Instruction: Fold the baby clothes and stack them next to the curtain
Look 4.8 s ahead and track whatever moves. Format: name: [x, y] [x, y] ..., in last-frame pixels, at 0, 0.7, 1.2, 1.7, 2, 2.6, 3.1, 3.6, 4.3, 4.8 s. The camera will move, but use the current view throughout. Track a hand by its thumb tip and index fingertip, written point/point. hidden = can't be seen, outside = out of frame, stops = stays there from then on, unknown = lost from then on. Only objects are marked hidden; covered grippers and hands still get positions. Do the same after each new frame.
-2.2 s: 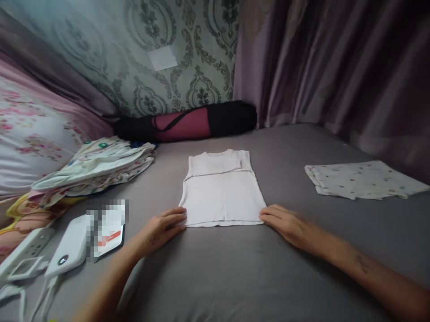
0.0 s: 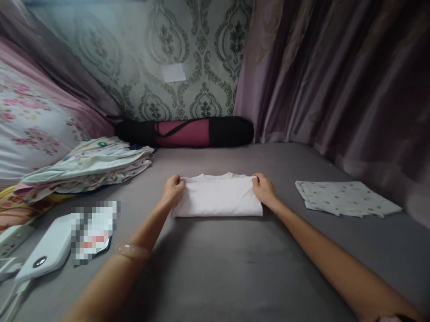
left hand: [183, 181]/[186, 182] [185, 182]/[187, 180] [188, 179]/[184, 181] [182, 210]/[177, 213] [181, 210]/[174, 218] [208, 189]/[211, 179] [215, 191]/[215, 181] [216, 192]/[215, 181] [218, 187]/[217, 179] [219, 191]/[214, 182]
right hand: [255, 179]/[251, 177] [251, 177]/[250, 176] [252, 176]/[251, 179] [257, 209]/[261, 214] [255, 207]/[259, 213] [227, 188]/[224, 179] [218, 192]/[216, 181] [218, 192]/[216, 181] [220, 187]/[219, 178] [222, 189]/[219, 180]

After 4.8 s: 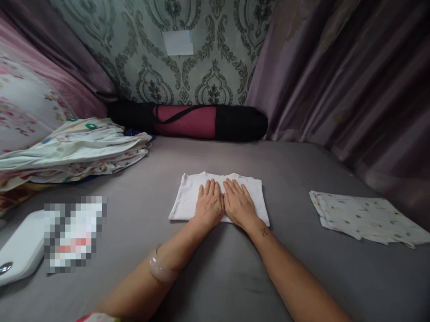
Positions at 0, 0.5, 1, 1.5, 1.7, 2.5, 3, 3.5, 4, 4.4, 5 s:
left hand: [222, 195]/[218, 183] [224, 194]/[219, 182] [215, 189]/[204, 178] [202, 183]/[192, 175] [202, 184]/[191, 175] [217, 193]/[211, 181] [212, 193]/[202, 180] [206, 191]/[196, 181] [201, 189]/[190, 179] [183, 174]/[189, 175] [169, 170]/[179, 173]
right hand: [226, 194]/[224, 182] [228, 193]/[228, 181] [236, 191]/[244, 181] [243, 188]/[253, 180] [244, 189]/[254, 180] [220, 200]/[218, 185] [225, 195]/[226, 182] [233, 192]/[240, 180] [246, 189]/[254, 180] [218, 197]/[219, 183] [204, 193]/[209, 181]

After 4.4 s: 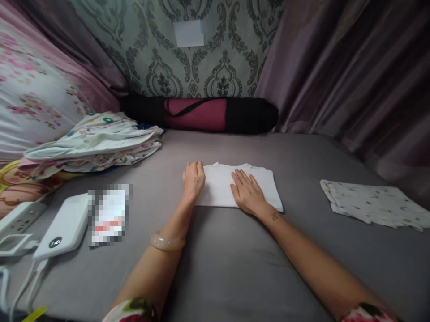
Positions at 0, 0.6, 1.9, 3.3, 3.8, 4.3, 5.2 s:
plain white baby shirt: [230, 186] [230, 186] [234, 186] [233, 187] [234, 187] [242, 180] [242, 176]
left hand: [200, 164]/[203, 166] [185, 160]/[193, 163] [225, 180]/[222, 171] [210, 172]/[206, 166] [208, 171]/[208, 168] [211, 159]/[210, 159] [206, 182]/[214, 180]
right hand: [232, 185]/[233, 173] [219, 182]/[222, 171] [228, 181]/[230, 170] [264, 170]/[261, 166] [262, 173]/[260, 169] [277, 163]/[273, 160] [283, 185]/[271, 183]

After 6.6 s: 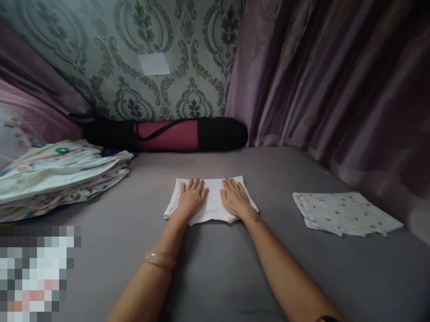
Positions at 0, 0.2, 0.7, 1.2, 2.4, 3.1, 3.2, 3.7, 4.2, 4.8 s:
left hand: [207, 189]/[203, 181] [204, 188]/[200, 181] [191, 187]/[184, 181] [202, 188]/[199, 181] [174, 176]/[178, 175] [178, 177]/[180, 175] [184, 178]/[185, 174] [223, 202]/[221, 191] [202, 190]/[195, 183] [202, 188]/[201, 180]
right hand: [222, 191]/[224, 181] [225, 189]/[227, 180] [235, 186]/[240, 179] [228, 186]/[230, 179] [186, 196]/[193, 184] [171, 199]/[174, 186] [184, 195]/[186, 184] [227, 205]/[226, 191] [227, 191]/[230, 180] [220, 186]/[221, 176]

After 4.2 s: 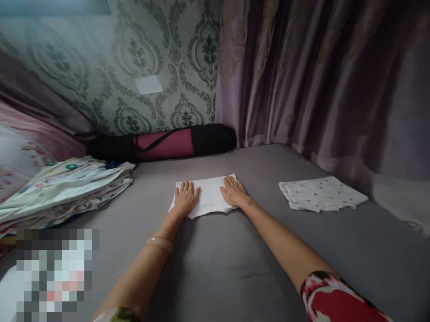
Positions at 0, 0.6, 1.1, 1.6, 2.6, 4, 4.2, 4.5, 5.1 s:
plain white baby shirt: [208, 195] [208, 196] [209, 194] [208, 195] [207, 196] [238, 192] [260, 192] [315, 189] [322, 189]
left hand: [200, 188]/[194, 183] [200, 186]/[198, 180] [205, 193]/[206, 185] [201, 196]/[198, 187] [174, 195]/[172, 199] [218, 173]/[214, 176] [239, 173]/[235, 176] [292, 173]/[288, 177] [301, 186]/[292, 188]
right hand: [221, 186]/[224, 177] [215, 183]/[215, 174] [208, 193]/[207, 183] [215, 195]/[214, 184] [244, 186]/[242, 187] [271, 181]/[270, 184] [296, 182]/[293, 183] [357, 178]/[350, 177] [362, 173]/[359, 173]

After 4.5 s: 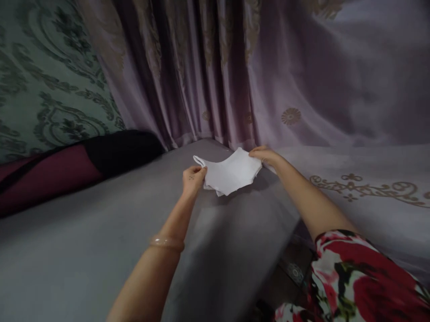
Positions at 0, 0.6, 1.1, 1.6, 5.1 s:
plain white baby shirt: [228, 174] [237, 169] [234, 172] [232, 173] [205, 185]
left hand: [206, 168]/[206, 172] [219, 175]/[215, 178] [217, 182]/[212, 180] [223, 187]/[223, 182] unknown
right hand: [250, 156]/[247, 157] [254, 151]/[253, 151] [256, 158]/[254, 158] [243, 161]/[245, 159] [146, 202]/[141, 200]

